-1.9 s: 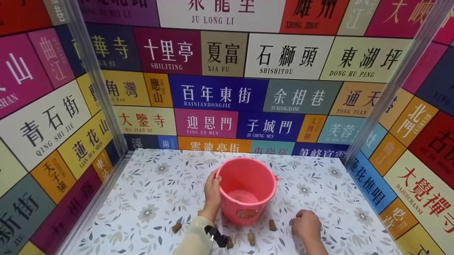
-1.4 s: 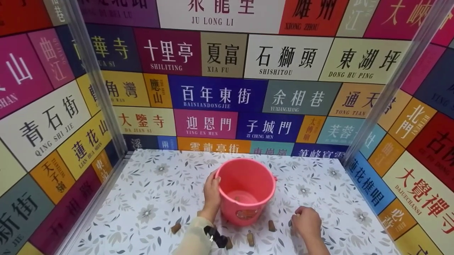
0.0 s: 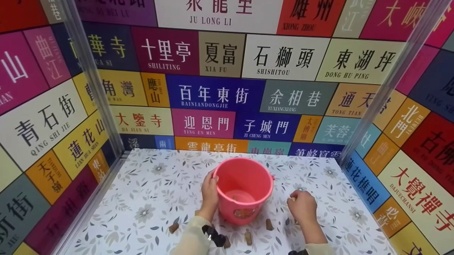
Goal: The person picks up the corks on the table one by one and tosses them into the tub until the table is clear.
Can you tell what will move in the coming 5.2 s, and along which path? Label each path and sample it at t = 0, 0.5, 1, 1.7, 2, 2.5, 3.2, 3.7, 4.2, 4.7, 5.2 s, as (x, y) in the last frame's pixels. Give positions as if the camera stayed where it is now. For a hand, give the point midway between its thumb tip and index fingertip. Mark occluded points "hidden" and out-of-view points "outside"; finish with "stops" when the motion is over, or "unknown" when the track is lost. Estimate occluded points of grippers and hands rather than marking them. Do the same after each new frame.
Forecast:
light brown cork: (292, 198) (290, 191) (292, 186) (288, 179) (286, 175) (283, 170) (272, 169) (264, 170) (255, 170) (251, 171) (249, 171)
right hand: (295, 195) (293, 188) (294, 181) (290, 173) (288, 169) (285, 165) (275, 164) (267, 166) (258, 166) (254, 166) (251, 167)

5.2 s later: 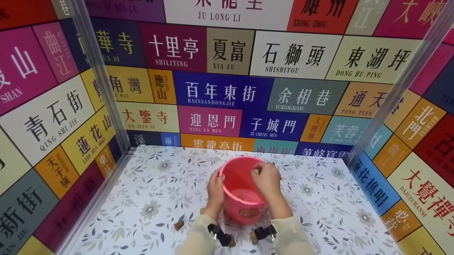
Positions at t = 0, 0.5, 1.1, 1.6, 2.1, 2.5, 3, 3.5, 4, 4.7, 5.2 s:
light brown cork: (257, 171) (248, 196) stops
right hand: (258, 166) (258, 166) (262, 168) (270, 168) (280, 171) (289, 175) (293, 181) (290, 193) (285, 202) (280, 207) (277, 212)

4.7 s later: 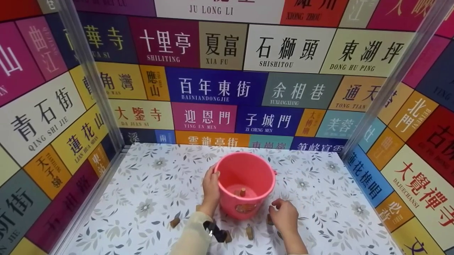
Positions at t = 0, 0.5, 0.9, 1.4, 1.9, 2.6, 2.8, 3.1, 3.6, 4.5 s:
dark brown cork: (270, 220) (270, 218) (270, 216) (270, 215) (269, 214) (270, 213) (271, 211) (272, 209) (275, 206) (282, 198)
right hand: (275, 202) (272, 207) (271, 209) (271, 213) (272, 213) (272, 211) (272, 209) (274, 206) (277, 203) (282, 193)

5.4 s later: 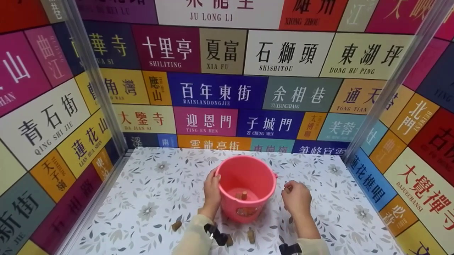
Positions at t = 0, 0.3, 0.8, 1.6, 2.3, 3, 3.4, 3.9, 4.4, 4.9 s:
dark brown cork: (288, 189) (288, 186) (289, 183) (291, 178) (285, 175) (276, 171) (271, 169) (265, 169) (258, 170) (255, 171)
right hand: (289, 185) (289, 181) (290, 178) (291, 173) (286, 169) (277, 165) (272, 165) (265, 165) (259, 165) (255, 166)

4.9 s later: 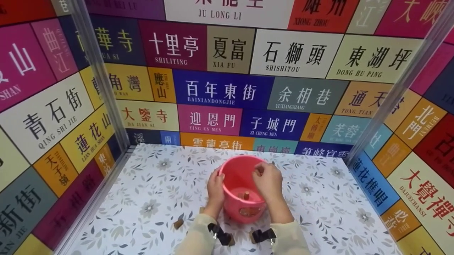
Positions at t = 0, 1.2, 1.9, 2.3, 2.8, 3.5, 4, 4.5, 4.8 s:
right hand: (260, 167) (268, 171) (278, 176) (276, 183) (272, 193) (271, 203) (268, 211) (262, 217) (259, 221)

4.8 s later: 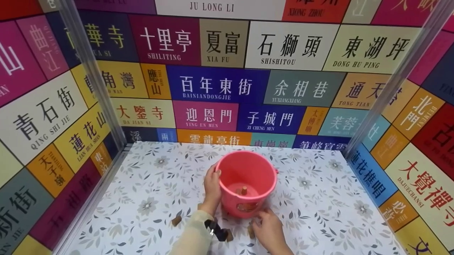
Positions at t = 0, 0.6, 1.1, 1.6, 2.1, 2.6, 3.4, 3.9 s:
tan cork: (251, 231) (251, 229) (251, 228) (251, 228) (250, 228) (255, 227) (265, 222) (273, 215)
right hand: (257, 216) (252, 222) (251, 227) (252, 228) (252, 226) (255, 226) (267, 219) (273, 210)

